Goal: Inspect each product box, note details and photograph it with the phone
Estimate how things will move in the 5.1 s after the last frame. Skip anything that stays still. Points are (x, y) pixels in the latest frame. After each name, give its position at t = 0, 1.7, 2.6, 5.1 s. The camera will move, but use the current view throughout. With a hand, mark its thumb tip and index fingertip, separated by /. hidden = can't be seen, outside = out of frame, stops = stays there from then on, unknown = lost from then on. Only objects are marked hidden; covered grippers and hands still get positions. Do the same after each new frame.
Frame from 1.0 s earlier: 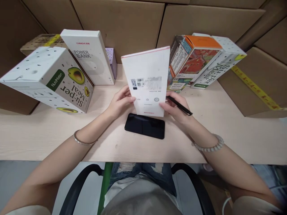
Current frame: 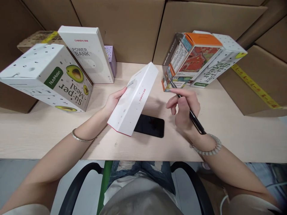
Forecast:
white power bank box: hidden (131, 96) (127, 88) (136, 92)
black pen: (187, 109) (180, 87) (156, 103) (156, 103)
black smartphone: (148, 126) (148, 126) (142, 124) (145, 123)
right hand: (178, 97)/(168, 93) (161, 103)/(166, 106) (148, 137)/(146, 120) (139, 130)/(141, 116)

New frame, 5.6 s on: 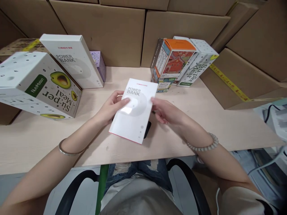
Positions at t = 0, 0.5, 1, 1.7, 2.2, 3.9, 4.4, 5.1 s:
white power bank box: (134, 110) (188, 102) (184, 101) (176, 99) stops
white power bank box: (73, 62) (73, 62) (73, 62) (74, 65) (138, 52) (143, 83) (130, 87) (103, 82)
black smartphone: (148, 128) (138, 125) (138, 125) (134, 126) stops
left hand: (130, 96)/(127, 96) (141, 117)/(140, 115) (139, 117)/(141, 115) (130, 107)/(131, 107) (123, 103)/(128, 101) (130, 102)/(129, 88) (140, 127)/(134, 89) (104, 80)/(122, 85)
right hand: (148, 97)/(144, 108) (193, 103)/(189, 104) unknown

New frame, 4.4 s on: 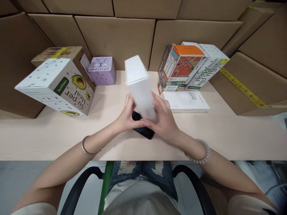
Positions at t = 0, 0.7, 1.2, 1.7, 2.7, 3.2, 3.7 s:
white power bank box: (140, 88) (116, 83) (132, 93) (145, 103) (146, 104) (146, 104) (121, 80)
black pen: hidden (151, 107) (199, 107) (189, 127) (187, 124) (186, 124) (157, 103)
left hand: (147, 127)/(143, 91) (116, 82)/(131, 87) (123, 87)/(122, 90) (141, 100)/(134, 94) (152, 117)/(132, 80) (153, 118)/(134, 80) (131, 96)/(98, 61)
right hand: (139, 121)/(144, 95) (157, 114)/(157, 115) (171, 98)/(174, 105) (153, 110)/(158, 110) (151, 113)/(156, 116) (150, 110)/(154, 114) (155, 112)/(167, 119)

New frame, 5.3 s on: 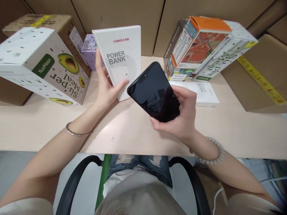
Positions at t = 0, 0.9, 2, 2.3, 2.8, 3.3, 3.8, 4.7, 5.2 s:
white power bank box: (121, 61) (123, 60) (127, 60) (125, 59) (129, 53) (153, 88) (192, 86) (184, 91) (195, 89)
black smartphone: (155, 94) (155, 94) (140, 110) (136, 120) (134, 122) (138, 124) stops
left hand: (129, 86)/(99, 48) (125, 82)/(101, 51) (130, 88)/(116, 63) (125, 90)/(120, 73) (113, 68)/(107, 68) unknown
right hand: (153, 116)/(168, 86) (151, 116)/(164, 82) (146, 124)/(144, 99) (142, 129)/(137, 110) (139, 133)/(136, 114) (151, 99)/(151, 114) (176, 89)/(171, 104) (180, 85)/(160, 99) (172, 93)/(168, 98)

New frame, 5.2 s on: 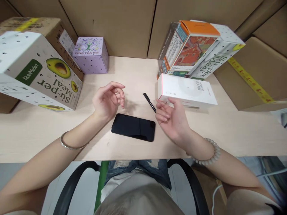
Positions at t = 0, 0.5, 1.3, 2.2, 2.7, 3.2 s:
purple tea box: (91, 55) (91, 55) (91, 55) (87, 56) (98, 57) (103, 64)
left hand: (111, 77)/(123, 88) (116, 79)/(125, 90) (111, 81)/(116, 89) (109, 83)/(111, 85) (106, 82)/(108, 83) unknown
right hand: (166, 96)/(162, 102) (147, 109)/(157, 92) (145, 107)/(145, 101) (101, 71)/(99, 60) (99, 72)/(110, 53) (113, 85)/(124, 59)

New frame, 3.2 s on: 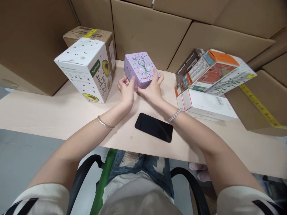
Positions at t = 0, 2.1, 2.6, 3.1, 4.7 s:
black pen: hidden (189, 107) (190, 108) (190, 109) (227, 110)
purple tea box: (140, 69) (158, 70) (173, 74) (175, 83) (164, 85)
right hand: (138, 88)/(153, 68) (181, 104)/(171, 96) unknown

